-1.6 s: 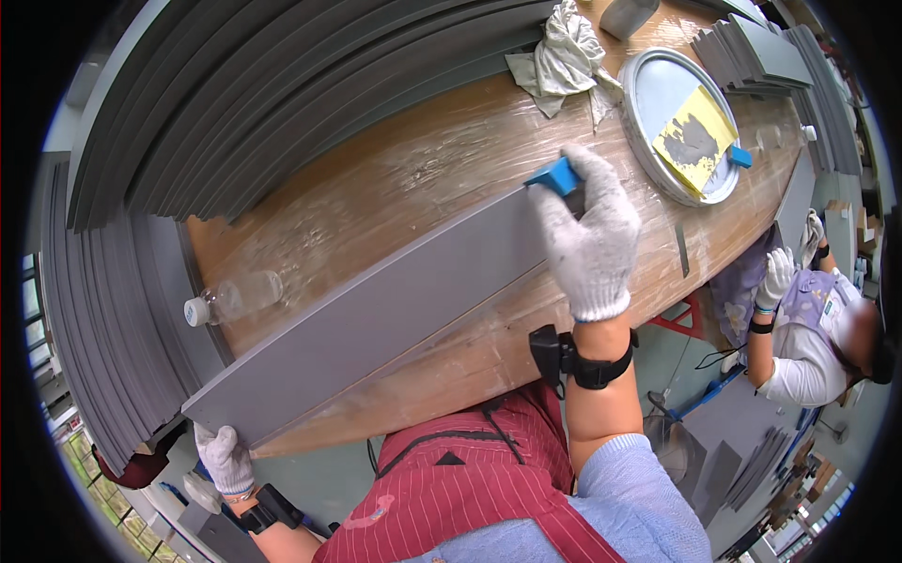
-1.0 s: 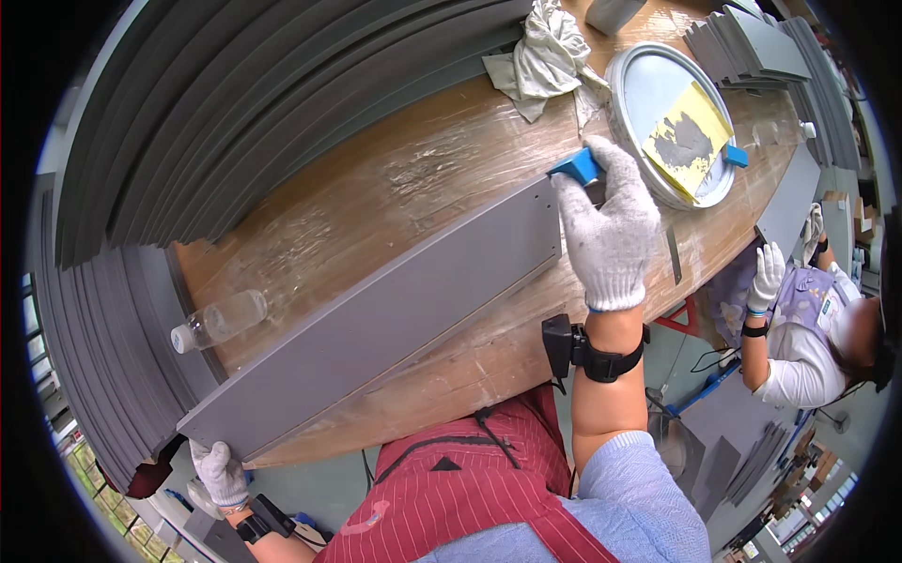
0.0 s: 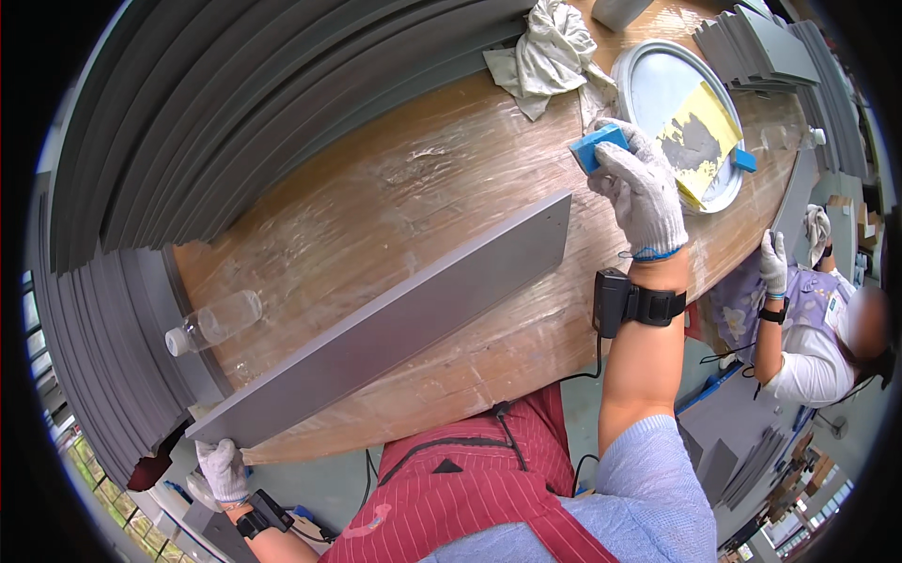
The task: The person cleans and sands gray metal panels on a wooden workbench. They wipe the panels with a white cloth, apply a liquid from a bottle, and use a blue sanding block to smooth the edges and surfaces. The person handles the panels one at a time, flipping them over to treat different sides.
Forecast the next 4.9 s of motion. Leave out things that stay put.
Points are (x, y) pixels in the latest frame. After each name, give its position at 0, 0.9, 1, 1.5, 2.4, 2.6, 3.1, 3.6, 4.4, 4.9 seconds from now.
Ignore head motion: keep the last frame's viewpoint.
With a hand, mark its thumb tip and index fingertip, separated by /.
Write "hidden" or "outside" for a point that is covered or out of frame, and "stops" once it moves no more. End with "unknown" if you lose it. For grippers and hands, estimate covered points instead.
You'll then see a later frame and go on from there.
long gray panel: (397, 324) (410, 312) (410, 312) (405, 307) (398, 298) (397, 298) (395, 294) (398, 294) (365, 323) (315, 392)
blue sanding block: (599, 148) (572, 162) (572, 162) (560, 191) (595, 215) (605, 234) (615, 240) (584, 267) (444, 364) (384, 420)
left hand: (225, 438)/(207, 413) (251, 424)/(237, 402) (252, 423)/(238, 400) (250, 419)/(244, 397) (241, 405)/(248, 390) (242, 407)/(250, 393) (241, 406)/(252, 394) (236, 405)/(244, 389) (231, 410)/(237, 385) (228, 434)/(234, 401)
right hand: (601, 150)/(595, 133) (578, 160)/(568, 140) (578, 159)/(569, 139) (552, 197)/(563, 174) (588, 219)/(605, 196) (599, 237)/(617, 217) (606, 243)/(638, 229) (565, 270)/(605, 256) (428, 369)/(450, 359) (370, 429)/(375, 427)

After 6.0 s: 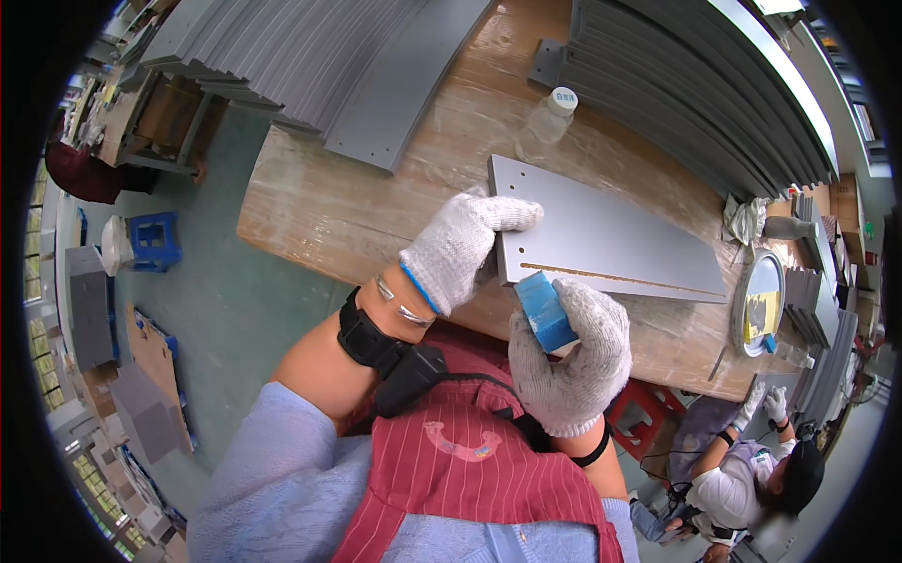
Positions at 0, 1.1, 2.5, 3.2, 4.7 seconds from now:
long gray panel: (620, 246) (620, 249) (585, 218) (624, 245) (624, 264)
blue sanding block: (545, 311) (734, 323) (754, 331) stops
white cloth: (744, 221) (744, 221) (708, 256) (493, 183) (529, 205)
left hand: (528, 210)/(544, 205) (492, 208)/(497, 172) (415, 153)/(486, 157) (431, 168)/(517, 163) (509, 287)/(518, 235)
right hand: (519, 321)/(564, 292) (725, 320)/(749, 317) (732, 266)/(724, 240) (495, 182)/(518, 129) (520, 207)/(530, 179)

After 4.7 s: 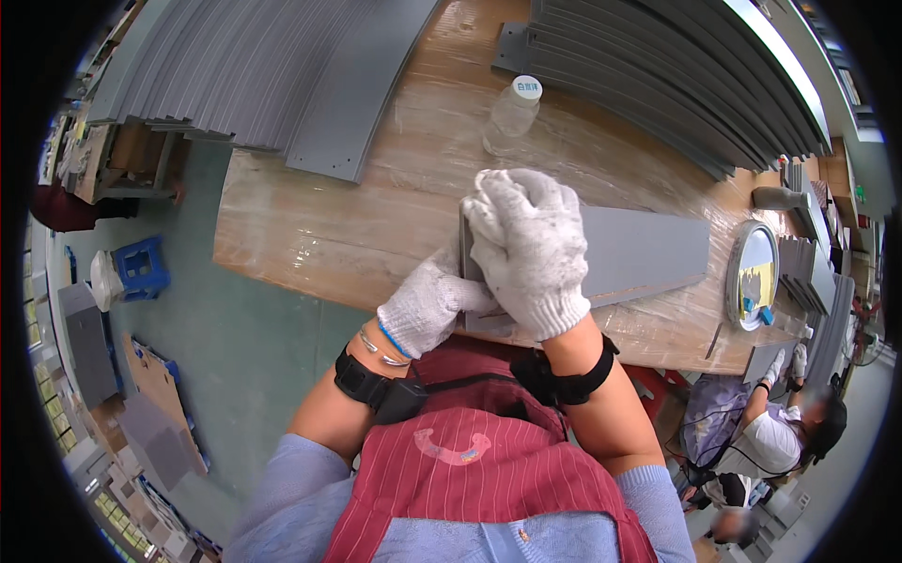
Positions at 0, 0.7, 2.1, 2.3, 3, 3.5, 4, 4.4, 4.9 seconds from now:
long gray panel: (603, 256) (575, 260) (613, 223) (595, 223) (589, 216) (613, 237) (576, 284) (559, 277) (535, 275)
blue sanding block: (748, 304) (748, 304) (748, 304) (748, 304) (755, 302) (803, 247) (547, 167) (510, 145) (518, 208)
white cloth: (490, 211) (683, 214) (693, 301) (700, 293) stops
left hand: (482, 294)/(489, 236) (453, 278)/(446, 238) (452, 226)/(458, 214) (414, 196)/(394, 109) (361, 189)/(439, 172) (516, 279)/(493, 186) (435, 226)/(543, 189) (419, 215)/(532, 181) (408, 188)/(530, 159)
right hand: (481, 213)/(489, 182) (658, 215)/(668, 204) (697, 289)/(703, 285) (712, 300)/(713, 296) (751, 290)/(759, 294) (801, 260)/(816, 225) (550, 197)/(542, 107) (527, 175)/(502, 99) (529, 238)/(509, 161)

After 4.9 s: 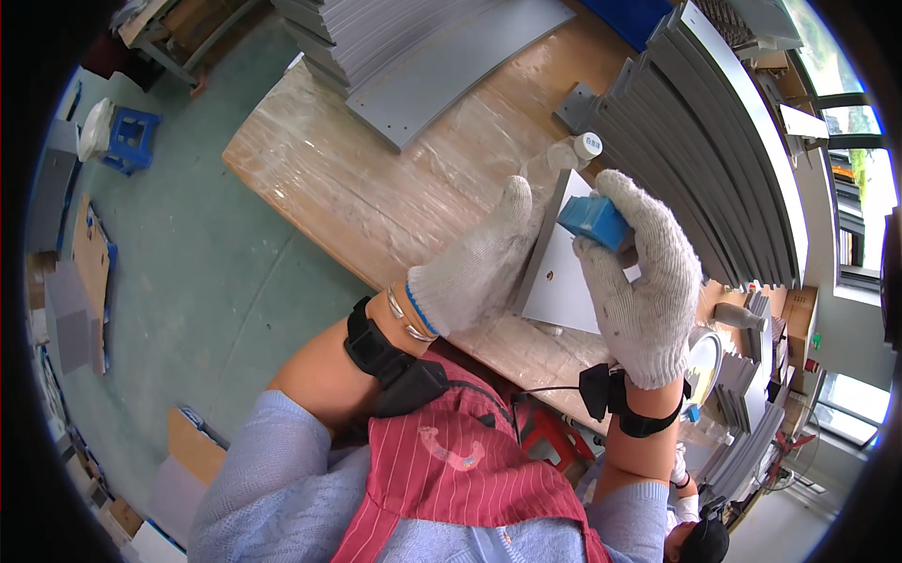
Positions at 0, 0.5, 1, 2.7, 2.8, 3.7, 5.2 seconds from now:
long gray panel: (567, 281) (597, 256) (560, 273) (556, 273) (555, 274) (527, 268) (500, 263)
blue sanding block: (595, 221) (581, 332) (617, 205) (698, 297) (699, 301) (699, 341) (678, 351)
left hand: (513, 168)/(590, 196) (528, 171)/(572, 208) (558, 277)/(566, 226) (451, 221)/(452, 168) (448, 219)/(447, 166) (397, 196)/(395, 147) (386, 173)/(379, 183)
right hand: (581, 249)/(600, 188) (569, 357)/(593, 300) (593, 231)/(641, 172) (666, 292)/(691, 283) (672, 298)/(694, 292) (688, 342)/(692, 340) (654, 357)/(676, 349)

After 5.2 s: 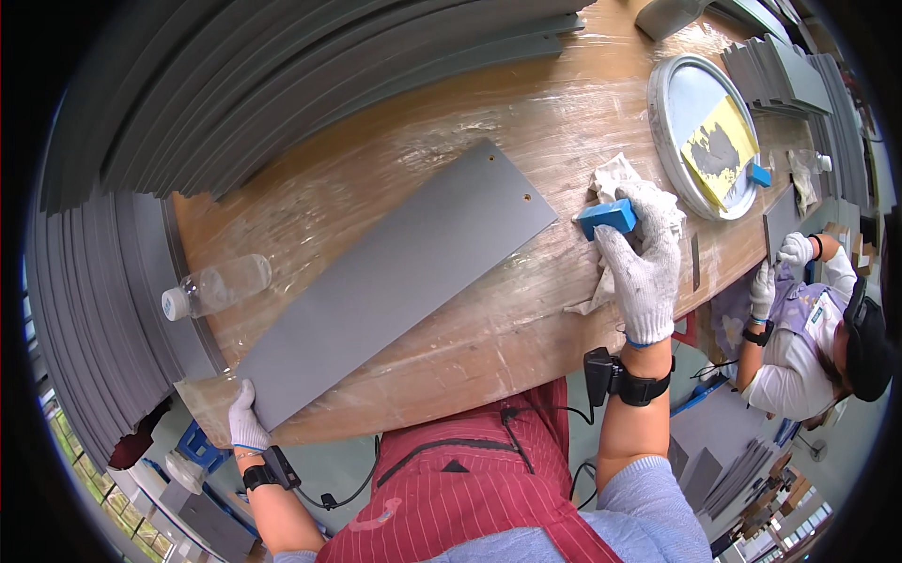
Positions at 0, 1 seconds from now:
blue sanding block: (606, 218) (547, 244)
right hand: (598, 234)/(623, 185) (532, 249)/(567, 222)

